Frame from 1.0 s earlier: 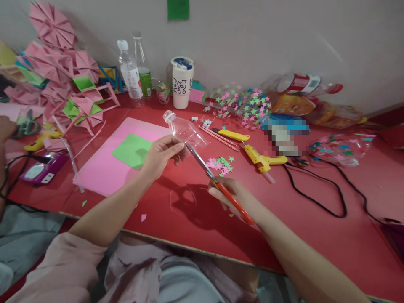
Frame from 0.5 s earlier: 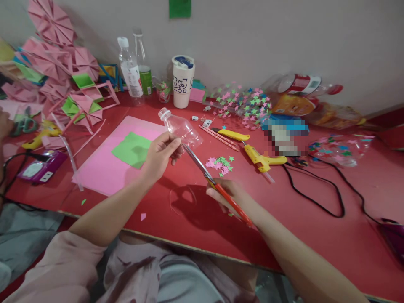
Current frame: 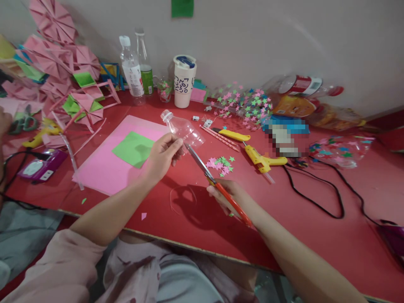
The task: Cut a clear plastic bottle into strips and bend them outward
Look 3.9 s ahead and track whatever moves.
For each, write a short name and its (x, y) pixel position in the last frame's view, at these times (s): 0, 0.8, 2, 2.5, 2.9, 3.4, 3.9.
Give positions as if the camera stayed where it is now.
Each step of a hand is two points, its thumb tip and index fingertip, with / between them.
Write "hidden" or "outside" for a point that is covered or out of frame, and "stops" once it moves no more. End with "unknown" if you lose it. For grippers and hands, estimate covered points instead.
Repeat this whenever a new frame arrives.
clear plastic bottle top: (183, 130) (174, 141) (174, 143) (177, 145) (180, 148) stops
red-handled scissors: (213, 181) (213, 181) (211, 187) stops
left hand: (184, 138)/(179, 149) (167, 125)/(169, 127) (168, 131)/(168, 128) (173, 138)/(173, 131) (179, 143)/(177, 133) (175, 134)/(178, 135) (176, 136)/(179, 136)
right hand: (202, 186)/(216, 194) (207, 187)/(211, 200) (199, 195)/(215, 204) (202, 194)/(212, 207) (203, 195)/(211, 207) (199, 194)/(214, 204) (206, 196)/(213, 210)

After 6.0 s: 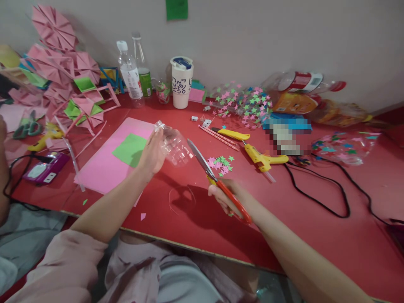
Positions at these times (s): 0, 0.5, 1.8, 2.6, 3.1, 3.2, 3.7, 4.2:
red-handled scissors: (215, 178) (215, 176) (212, 184) (211, 186) (210, 187) stops
left hand: (160, 124)/(169, 130) (173, 145)/(173, 129) (163, 130)/(167, 130) (163, 131)/(167, 130) (165, 133)/(168, 130) (164, 133)/(167, 130) (169, 137)/(170, 132) (168, 136)/(169, 132)
right hand: (203, 183)/(214, 196) (201, 183)/(213, 193) (204, 192)/(215, 202) (198, 191)/(217, 200) (198, 194)/(212, 205) stops

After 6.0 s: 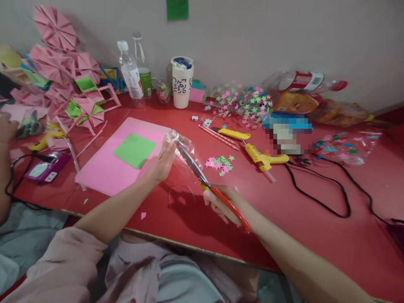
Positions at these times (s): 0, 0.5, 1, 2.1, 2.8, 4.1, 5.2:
clear plastic bottle top: hidden hidden hidden (167, 140) (170, 142) (158, 133) (160, 133)
red-handled scissors: (210, 186) (209, 185) (210, 185) (212, 184) (211, 184) (200, 168) (200, 170)
right hand: (197, 189)/(208, 203) (196, 190)/(209, 202) (195, 191)/(212, 202) (202, 192)/(221, 198) (200, 191)/(213, 201) (189, 175)/(202, 183) (186, 176)/(202, 185)

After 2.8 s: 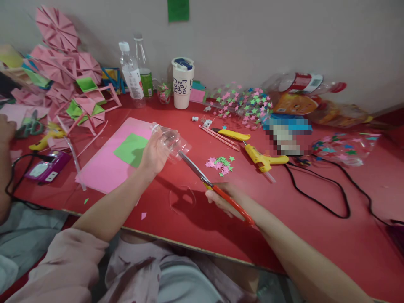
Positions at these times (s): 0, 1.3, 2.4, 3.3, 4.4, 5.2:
clear plastic bottle top: (170, 142) (158, 133) (160, 133) (163, 136) (166, 137) (168, 139)
red-handled scissors: (211, 184) (200, 168) stops
left hand: (160, 124)/(169, 130) (146, 115)/(155, 123) (148, 116)/(158, 122) (155, 120)/(159, 125) (158, 122)/(161, 126) (165, 125)/(165, 127)
right hand: (200, 192)/(214, 202) (189, 176)/(203, 183) (187, 176)/(202, 185) stops

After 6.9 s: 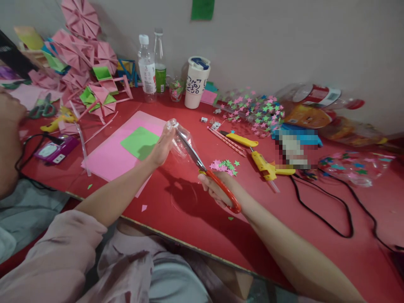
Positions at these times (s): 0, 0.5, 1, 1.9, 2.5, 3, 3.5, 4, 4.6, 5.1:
clear plastic bottle top: (181, 139) (184, 143) (184, 143) (170, 130) (172, 131) (171, 131) (172, 132) stops
left hand: (173, 122)/(180, 126) (178, 128)/(184, 130) (181, 133)/(184, 131) (158, 111)/(169, 120) (163, 112)/(173, 122) (160, 113)/(170, 122) (162, 113)/(172, 122) (161, 113)/(171, 121) (164, 114)/(173, 122) (165, 114)/(173, 122)
right hand: (193, 173)/(207, 187) (196, 172)/(206, 188) (192, 170)/(205, 186) (199, 179)/(212, 188) (198, 180)/(210, 190) (198, 180)/(210, 190) (199, 179)/(209, 190) (196, 176)/(211, 188) stops

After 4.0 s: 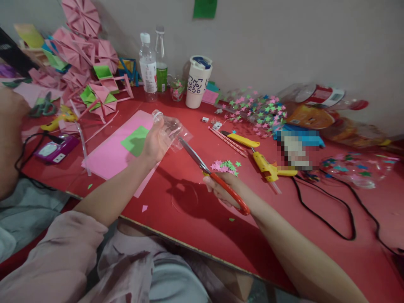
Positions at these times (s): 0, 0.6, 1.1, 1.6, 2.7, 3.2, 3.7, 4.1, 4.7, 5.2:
clear plastic bottle top: (172, 130) (175, 132) (175, 131) (175, 131) (181, 136) (182, 137) (185, 140) stops
left hand: (162, 112)/(172, 121) (166, 113)/(174, 122) (166, 114)/(174, 122) (166, 115)/(172, 121) (176, 122)/(179, 126) (176, 124)/(179, 126) (179, 124)/(183, 129) (178, 125)/(183, 128) (173, 132)/(187, 129) (185, 136)/(186, 129)

